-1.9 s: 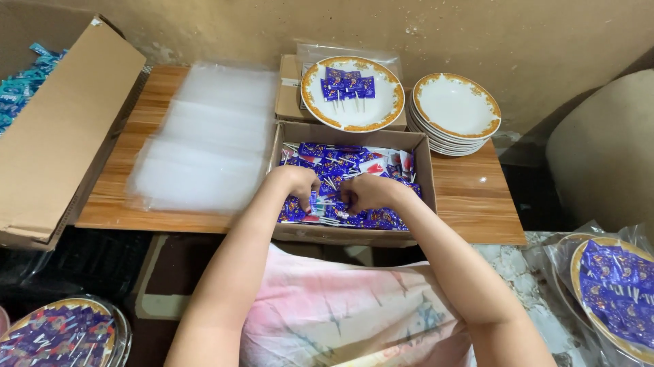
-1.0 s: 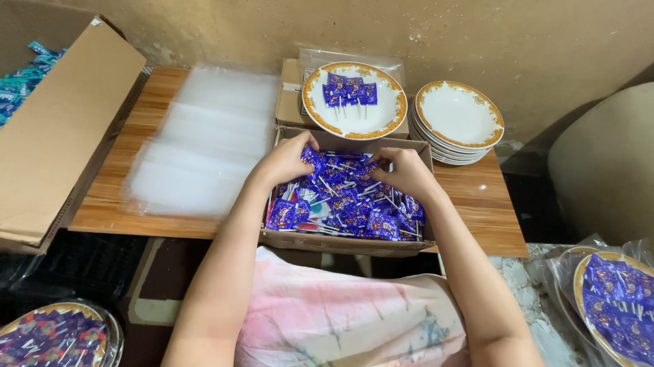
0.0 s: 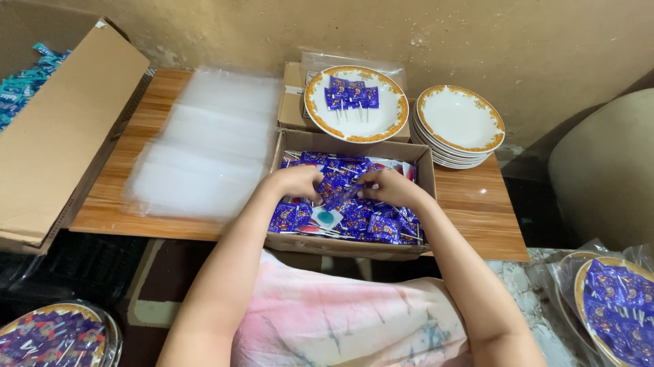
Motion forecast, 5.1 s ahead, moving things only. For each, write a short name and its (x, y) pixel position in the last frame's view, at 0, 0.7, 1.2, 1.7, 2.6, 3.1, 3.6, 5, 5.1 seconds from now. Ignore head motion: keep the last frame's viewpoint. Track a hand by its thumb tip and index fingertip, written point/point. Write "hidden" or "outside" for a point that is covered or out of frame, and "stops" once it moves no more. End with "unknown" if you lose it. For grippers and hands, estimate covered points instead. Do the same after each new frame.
purple wrapped lollipop: (329, 187) (331, 128) (320, 120) (327, 96) (336, 86) (334, 87) (333, 88) (326, 91) (326, 91)
purple wrapped lollipop: (349, 193) (364, 138) (370, 136) (384, 106) (374, 87) (370, 85) (368, 87) (371, 95) (371, 95)
left hand: (317, 204)/(321, 196) (322, 138)/(319, 149) (302, 130)/(301, 132) (313, 103)/(310, 101) (322, 88)/(321, 82) (326, 102)/(324, 89) (325, 100)/(327, 99) (305, 208)/(311, 194) (306, 201)/(310, 189)
right hand: (360, 193)/(356, 186) (377, 155)/(379, 148) (392, 154)/(396, 151) (396, 120)/(401, 120) (381, 102)/(385, 100) (375, 106)/(375, 101) (374, 109)/(372, 101) (344, 217)/(341, 190) (346, 216)/(341, 185)

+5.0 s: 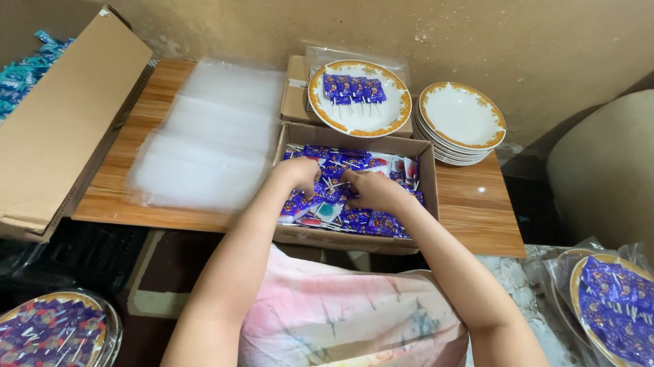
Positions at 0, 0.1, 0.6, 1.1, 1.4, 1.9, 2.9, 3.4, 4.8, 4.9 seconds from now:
purple wrapped lollipop: hidden hidden (324, 138) (332, 114) (336, 116) (343, 118) (351, 117) (353, 110) (348, 112) (346, 113)
purple wrapped lollipop: hidden hidden (375, 170) (392, 135) (403, 117) (373, 121) (365, 115) (370, 116) (364, 112) (364, 112)
left hand: (309, 200)/(314, 187) (310, 193)/(314, 182) (324, 138)/(324, 125) (341, 126)/(332, 108) (347, 126)/(337, 110) (355, 124)/(345, 112) (355, 122)/(352, 115) (365, 117)/(354, 89) (344, 101)/(349, 92) (343, 101)/(347, 93)
right hand: (348, 210)/(345, 184) (349, 208)/(344, 178) (381, 187)/(381, 170) (382, 133)/(386, 128) (399, 118)/(418, 111) (379, 131)/(376, 114) (373, 120)/(369, 112) (371, 105)/(361, 86) (361, 112)/(359, 85) (362, 108)/(361, 85)

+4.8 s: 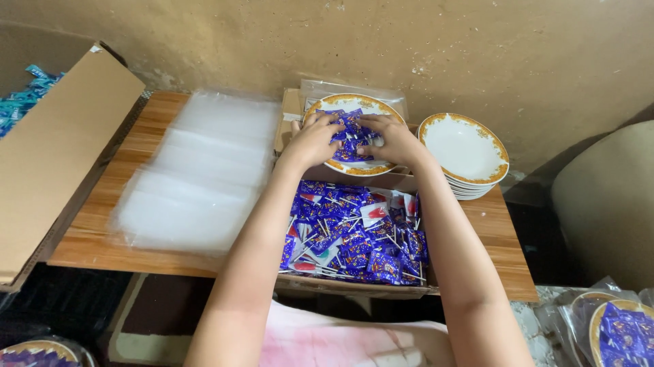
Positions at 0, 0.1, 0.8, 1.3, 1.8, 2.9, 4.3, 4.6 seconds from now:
purple wrapped lollipop: hidden hidden hidden hidden hidden (324, 192) (328, 151) (330, 154)
purple wrapped lollipop: hidden hidden hidden hidden (350, 239) (404, 174) (408, 153) (388, 156)
left hand: (339, 142)/(344, 131) (338, 142)/(342, 133) (314, 222)/(326, 222) (317, 217)/(332, 211) (319, 218)/(322, 215) (338, 192)/(330, 181) (318, 155)/(329, 152) (327, 165)/(332, 160)
right hand: (357, 152)/(355, 124) (358, 149)/(356, 125) (359, 252)/(358, 241) (351, 267)/(344, 233) (357, 240)/(356, 232) (406, 180)/(415, 160) (412, 155)/(417, 151) (399, 164)/(397, 160)

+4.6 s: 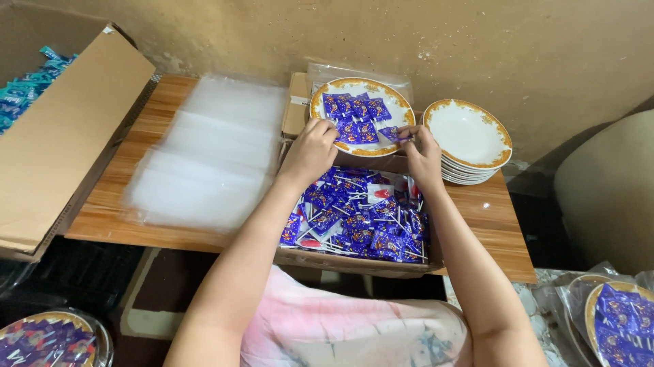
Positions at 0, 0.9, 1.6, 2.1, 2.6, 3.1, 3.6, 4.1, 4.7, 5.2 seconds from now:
purple wrapped lollipop: hidden hidden hidden (330, 195) (317, 135) (317, 122) (332, 128) (330, 126) stops
purple wrapped lollipop: hidden hidden hidden (358, 212) (386, 174) (408, 136) (376, 134) (377, 135) (366, 133) (367, 130)
left hand: (332, 143)/(338, 138) (335, 141)/(342, 134) (307, 204)/(322, 194) (325, 199)/(329, 196) (316, 143)/(318, 133) (312, 126)/(321, 117) (322, 134)/(330, 127) (322, 138)/(328, 131) (332, 135)/(335, 130) (322, 132)/(328, 126)
right hand: (403, 141)/(400, 137) (387, 137)/(384, 139) (359, 223)/(359, 210) (364, 220)/(358, 207) (382, 183)/(386, 172) (410, 139)/(410, 130) (369, 137)/(363, 127) (374, 139)/(368, 131) (365, 141)/(358, 132) (370, 140)/(364, 137)

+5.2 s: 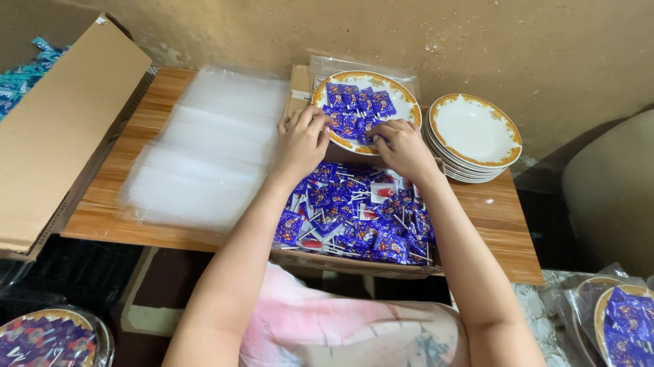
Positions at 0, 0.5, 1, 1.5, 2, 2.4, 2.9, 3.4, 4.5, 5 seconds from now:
purple wrapped lollipop: (373, 128) (387, 134) (387, 134) (387, 134) (387, 134) (387, 134) hidden hidden hidden hidden
purple wrapped lollipop: hidden hidden hidden (338, 168) (317, 110) (318, 107) (330, 120) (337, 122) (346, 124) hidden
purple wrapped lollipop: hidden hidden hidden (383, 199) (432, 138) (420, 121) (411, 130) (402, 131) (388, 129) (385, 126)
left hand: (326, 131)/(332, 124) (306, 167)/(312, 173) (311, 205)/(332, 200) (334, 183)/(344, 156) (316, 114)/(317, 105) (312, 114)/(319, 105) (323, 123)/(329, 113) (337, 123)/(337, 119) (348, 125)/(351, 113) (358, 129)/(356, 113)
right hand: (375, 139)/(369, 136) (378, 160)/(375, 156) (369, 249)/(361, 226) (371, 208)/(374, 192) (433, 132)/(453, 128) (424, 125)/(426, 114) (411, 129)/(409, 121) (414, 128)/(407, 124) (379, 134)/(385, 126) (384, 132)/(378, 112)

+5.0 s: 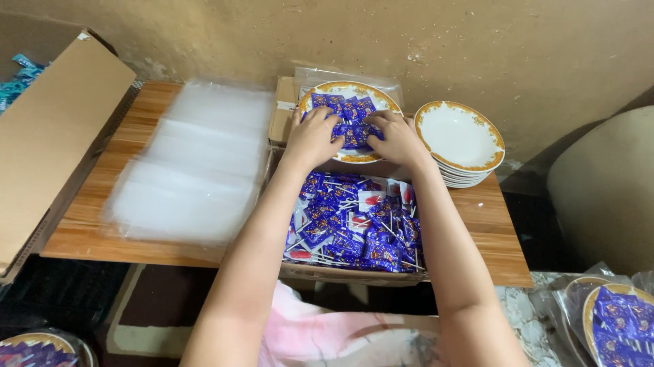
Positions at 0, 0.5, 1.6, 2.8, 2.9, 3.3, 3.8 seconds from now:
purple wrapped lollipop: hidden hidden hidden (328, 192) (327, 177) (289, 123) (287, 113)
purple wrapped lollipop: hidden hidden hidden (364, 200) (364, 201) (375, 187) (402, 125)
left hand: (343, 137)/(341, 122) (357, 140)/(348, 121) (318, 170)/(315, 173) (332, 207)/(336, 187) (337, 188)/(335, 168) (287, 122)/(271, 115) (289, 115)/(279, 121)
right hand: (368, 140)/(363, 121) (362, 136)/(359, 116) (375, 154)/(374, 143) (376, 206)/(376, 204) (372, 203)/(377, 198) (381, 185)/(383, 182) (401, 131)/(411, 126)

